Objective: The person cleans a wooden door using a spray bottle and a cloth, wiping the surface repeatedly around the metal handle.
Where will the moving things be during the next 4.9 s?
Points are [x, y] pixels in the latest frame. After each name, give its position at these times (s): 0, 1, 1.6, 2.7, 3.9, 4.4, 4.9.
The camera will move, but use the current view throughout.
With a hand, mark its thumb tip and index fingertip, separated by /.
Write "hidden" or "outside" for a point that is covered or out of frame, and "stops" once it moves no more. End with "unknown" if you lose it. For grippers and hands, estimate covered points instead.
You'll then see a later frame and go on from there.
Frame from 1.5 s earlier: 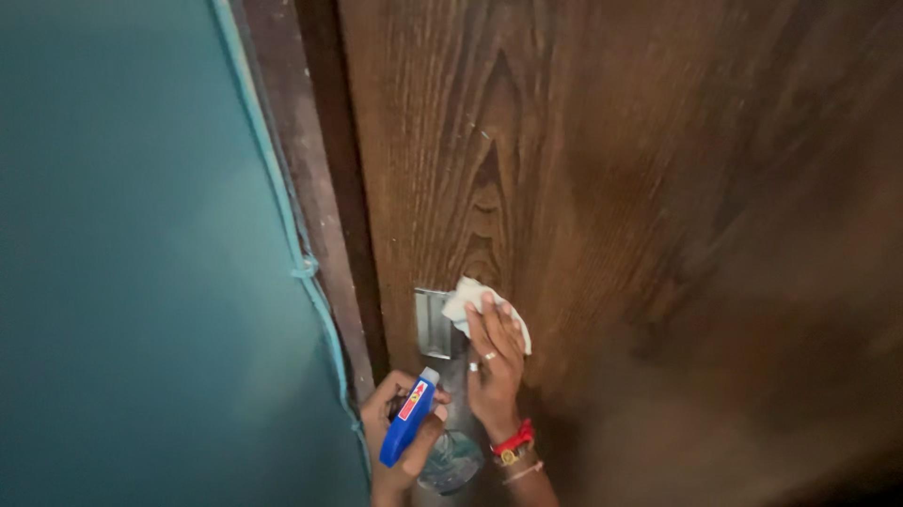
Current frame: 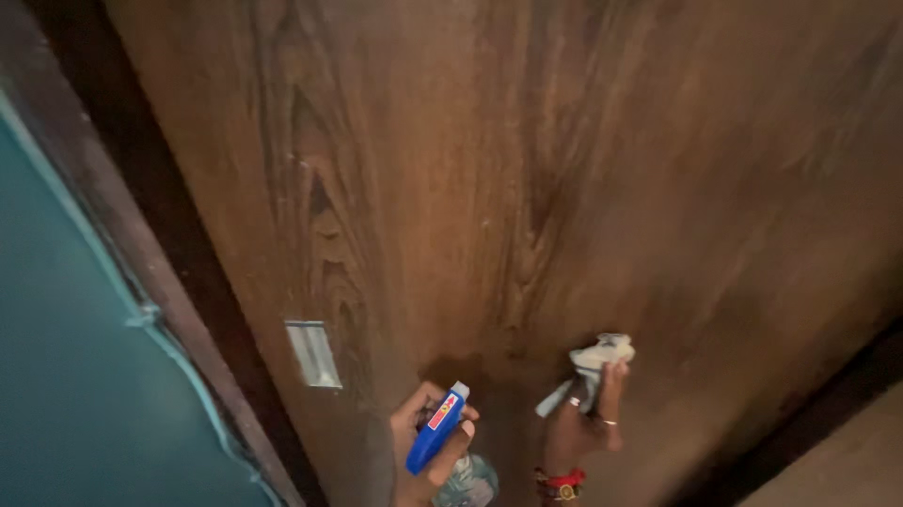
clear spray bottle with blue trigger head: [442, 434] [533, 430] [540, 412] [400, 450] [151, 446] [112, 451] [182, 450]
white cleaning cloth: [598, 361] [667, 335] [679, 328] [568, 365] [308, 319] [185, 298] [397, 319]
left hand: [467, 424]/[461, 418] [556, 417]/[546, 405] [560, 397]/[552, 387] [419, 441]/[414, 423] [181, 430]/[177, 416] [139, 431]/[132, 420] [212, 431]/[202, 418]
right hand: [587, 379]/[612, 362] [650, 354]/[680, 331] [661, 344]/[695, 325] [526, 370]/[585, 362] [276, 354]/[305, 320] [204, 352]/[159, 306] [408, 345]/[394, 323]

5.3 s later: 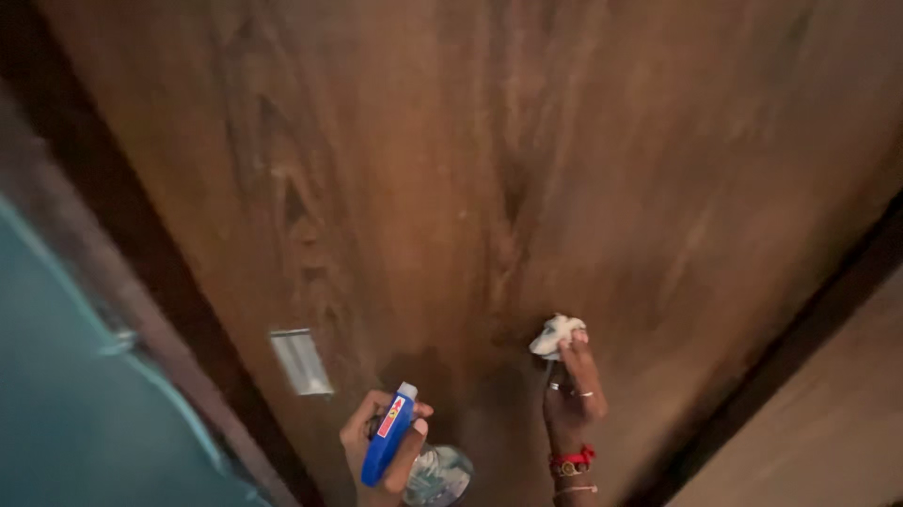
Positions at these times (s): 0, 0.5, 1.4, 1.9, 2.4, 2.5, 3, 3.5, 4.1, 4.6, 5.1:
clear spray bottle with blue trigger head: [395, 439] [551, 413] [521, 434] [493, 461] [413, 470] [393, 477] hidden hidden [472, 360] [536, 368] [508, 378]
white cleaning cloth: [556, 338] [731, 321] [699, 331] [630, 360] [604, 340] [609, 339] [709, 415] [696, 443] [606, 268] [638, 271] [689, 255]
left hand: [414, 425]/[410, 411] [568, 404]/[561, 392] [535, 419]/[529, 408] [502, 449]/[501, 433] [417, 442]/[423, 437] [405, 456]/[403, 454] [295, 497]/[285, 497] [291, 470]/[279, 468] [503, 346]/[489, 339] [567, 350]/[549, 346] [533, 362]/[518, 358]
right hand: [567, 353]/[565, 339] [726, 341]/[747, 319] [693, 351]/[711, 327] [603, 380]/[635, 358] [591, 362]/[608, 338] [609, 359]/[625, 338] [712, 430]/[721, 409] [692, 463]/[711, 443] [595, 288]/[612, 267] [637, 306]/[647, 277] [673, 285]/[699, 261]

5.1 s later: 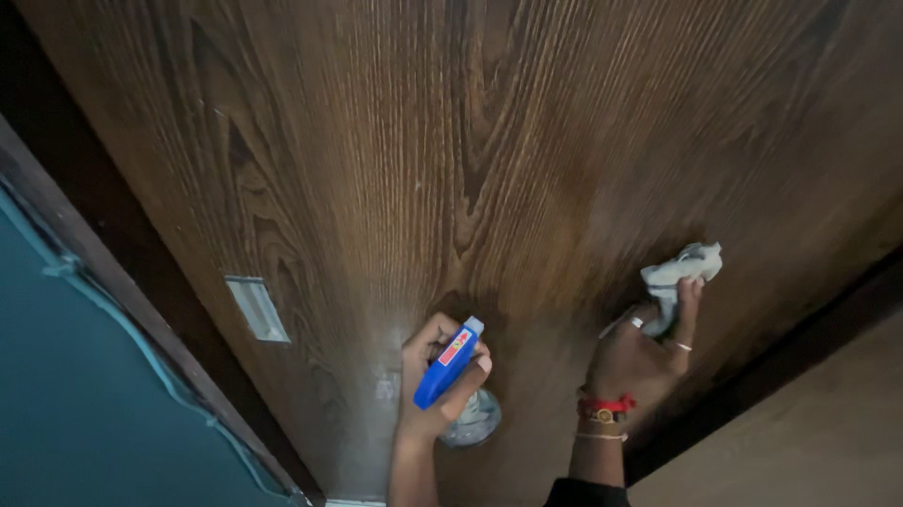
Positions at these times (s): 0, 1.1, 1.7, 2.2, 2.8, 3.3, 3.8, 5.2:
clear spray bottle with blue trigger head: [451, 372] [303, 368] [207, 356] [204, 369] [299, 386] [429, 406] [470, 414] [368, 416]
white cleaning cloth: [677, 273] [384, 242] [276, 230] [312, 195] [462, 304] [633, 335] [595, 319] [489, 275]
left hand: [482, 360]/[467, 353] [336, 359]/[329, 345] [242, 345]/[238, 334] [241, 359]/[235, 349] [333, 376]/[326, 366] [459, 399]/[452, 386] [502, 406]/[491, 393] [399, 406]/[393, 393]
right hand: [653, 303]/[686, 282] [386, 264]/[367, 239] [283, 263]/[254, 235] [295, 227]/[298, 196] [456, 323]/[465, 304] [603, 362]/[641, 339] [578, 345]/[606, 313] [473, 308]/[483, 274]

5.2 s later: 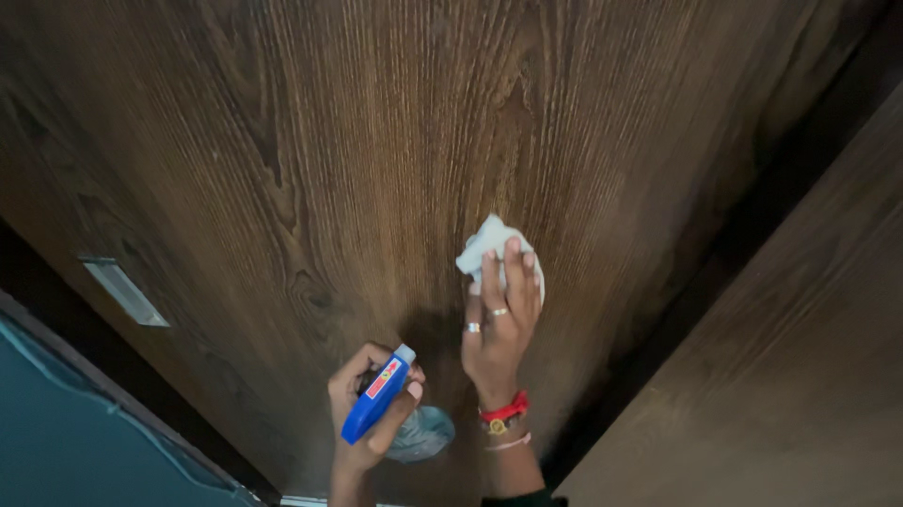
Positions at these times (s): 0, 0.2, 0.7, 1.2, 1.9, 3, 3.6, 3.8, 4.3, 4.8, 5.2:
clear spray bottle with blue trigger head: [384, 400] [362, 408] [239, 441] outside outside outside outside outside [10, 454] [234, 426] [277, 448]
white cleaning cloth: [497, 253] [494, 271] [420, 307] [221, 318] outside [29, 307] outside outside [292, 292] [477, 322] [477, 322]
left hand: [414, 388]/[407, 375] [392, 393]/[385, 382] [263, 423]/[258, 409] [28, 467]/[15, 462] outside outside outside outside [50, 435]/[39, 423] [266, 412]/[245, 402] [309, 438]/[286, 425]
right hand: [482, 287]/[491, 253] [480, 303]/[493, 268] [378, 325]/[420, 299] [180, 357]/[211, 316] outside [43, 346]/outside outside outside [274, 313]/[297, 289] [465, 333]/[499, 312] [462, 337]/[491, 315]

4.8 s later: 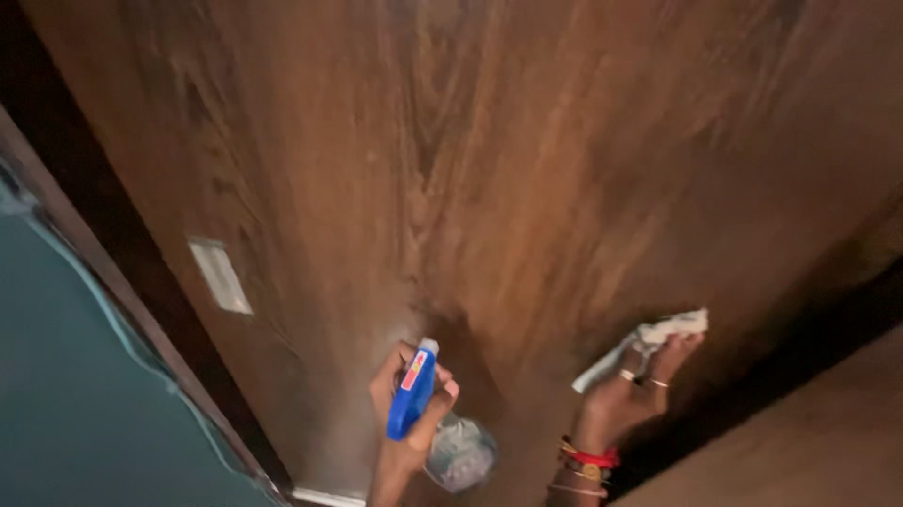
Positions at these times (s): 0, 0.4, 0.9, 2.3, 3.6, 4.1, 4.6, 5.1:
clear spray bottle with blue trigger head: [419, 400] [463, 429] [454, 442] [456, 438] [373, 423] [246, 378] [144, 350] [94, 335]
white cleaning cloth: [656, 337] [643, 336] [626, 353] [568, 302] [509, 294] [432, 265] [255, 170] [187, 208]
left hand: [449, 392]/[429, 379] [493, 425]/[470, 408] [482, 438]/[464, 415] [486, 432]/[476, 413] [399, 411]/[393, 396] [270, 370]/[269, 355] [174, 338]/[173, 324] [123, 326]/[119, 313]
right hand: [640, 345]/[685, 330] [623, 349]/[661, 331] [601, 360]/[640, 348] [559, 329]/[561, 304] [468, 312]/[510, 286] [393, 284]/[439, 255] [251, 208]/[234, 161] [195, 251]/[157, 201]

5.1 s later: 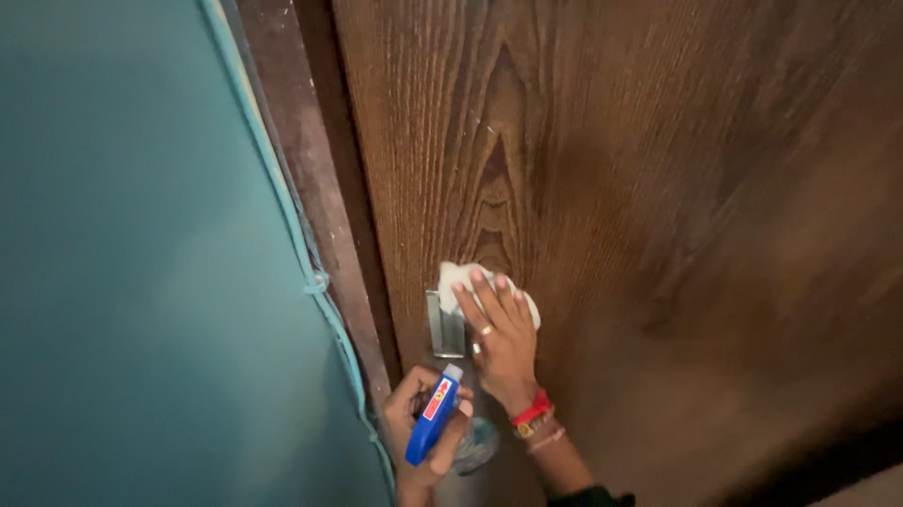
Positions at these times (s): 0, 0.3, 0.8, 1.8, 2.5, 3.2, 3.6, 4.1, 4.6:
clear spray bottle with blue trigger head: [439, 418] [427, 420] [501, 429] [702, 450] [755, 474] [812, 477] [757, 462] [646, 438] [557, 404]
white cleaning cloth: [478, 289] [456, 275] [574, 310] [859, 378] [812, 357] outside [867, 364] [775, 355] [621, 324]
left hand: [462, 408]/[452, 395] [450, 408]/[443, 394] [527, 415]/[519, 405] [728, 438]/[714, 425] [772, 463]/[763, 445] [823, 481]/[820, 452] [767, 471]/[765, 439] [661, 436]/[655, 410] [575, 398]/[572, 378]
right hand: [481, 328]/[460, 286] [453, 311]/[434, 273] [573, 335]/[568, 311] [841, 385]/[896, 377] [810, 390]/[830, 357] outside [827, 378]/[881, 351] [716, 371]/[777, 349] [589, 354]/[609, 318]

